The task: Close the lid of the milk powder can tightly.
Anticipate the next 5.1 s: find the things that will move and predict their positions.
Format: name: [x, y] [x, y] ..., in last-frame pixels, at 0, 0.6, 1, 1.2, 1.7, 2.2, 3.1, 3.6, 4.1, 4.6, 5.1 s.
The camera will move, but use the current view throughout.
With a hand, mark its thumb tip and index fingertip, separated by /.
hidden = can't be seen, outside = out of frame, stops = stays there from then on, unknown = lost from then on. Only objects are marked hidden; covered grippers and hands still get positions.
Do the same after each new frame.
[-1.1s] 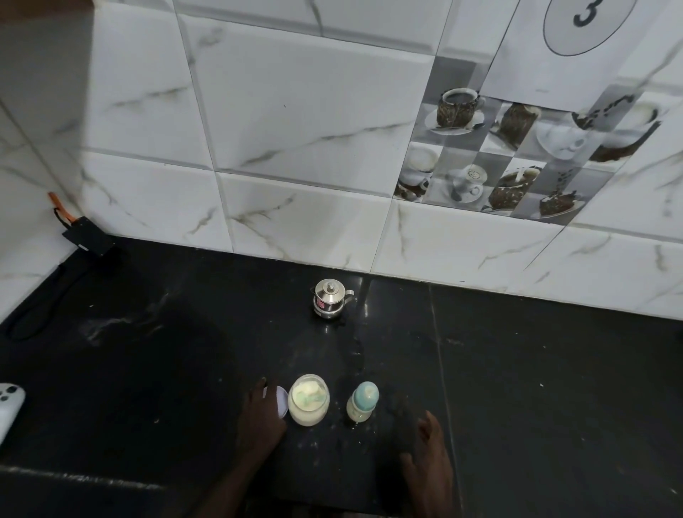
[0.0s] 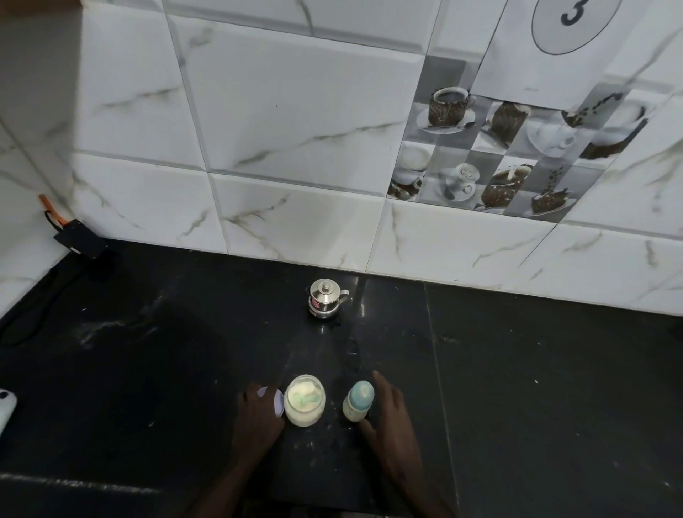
baby bottle with teal cap: [357, 402] [343, 328] [340, 319] stops
clear milk powder jar: [305, 402] [305, 402] [305, 402] [305, 402] [301, 405] [296, 407] [292, 410] [294, 410] [297, 413] [293, 410] [293, 402]
round pale lavender lid: [273, 402] [270, 402] [265, 358] [302, 355] [303, 387] [299, 396] [297, 397] [297, 396] [300, 400] [295, 396] [294, 391]
left hand: [278, 415]/[277, 391] [278, 416]/[274, 388] [285, 373]/[256, 342] [317, 371]/[296, 340] unknown
right hand: [363, 424]/[374, 376] [338, 335]/[347, 315] [344, 331]/[359, 304] [346, 345]/[348, 324] [299, 403]/[298, 365] [293, 422]/[300, 371] [298, 413]/[294, 381] [300, 412]/[297, 379] [312, 415]/[282, 386] [300, 409]/[296, 380] [294, 401]/[303, 390]

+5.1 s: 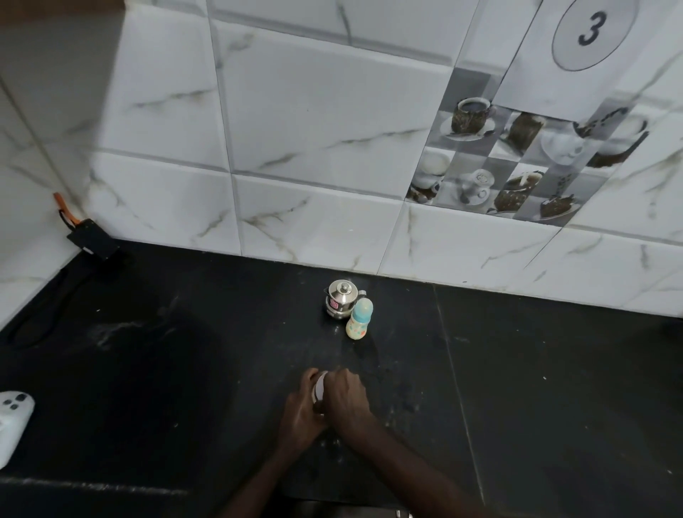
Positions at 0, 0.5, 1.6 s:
clear milk powder jar: [320, 399] [333, 342] [332, 321]
round pale lavender lid: [324, 387] [332, 332] [330, 311]
left hand: [341, 409]/[314, 371] [347, 353]/[319, 319] [338, 346]/[314, 294]
right hand: [326, 397]/[333, 386] [351, 399]/[374, 367] [370, 395]/[385, 364]

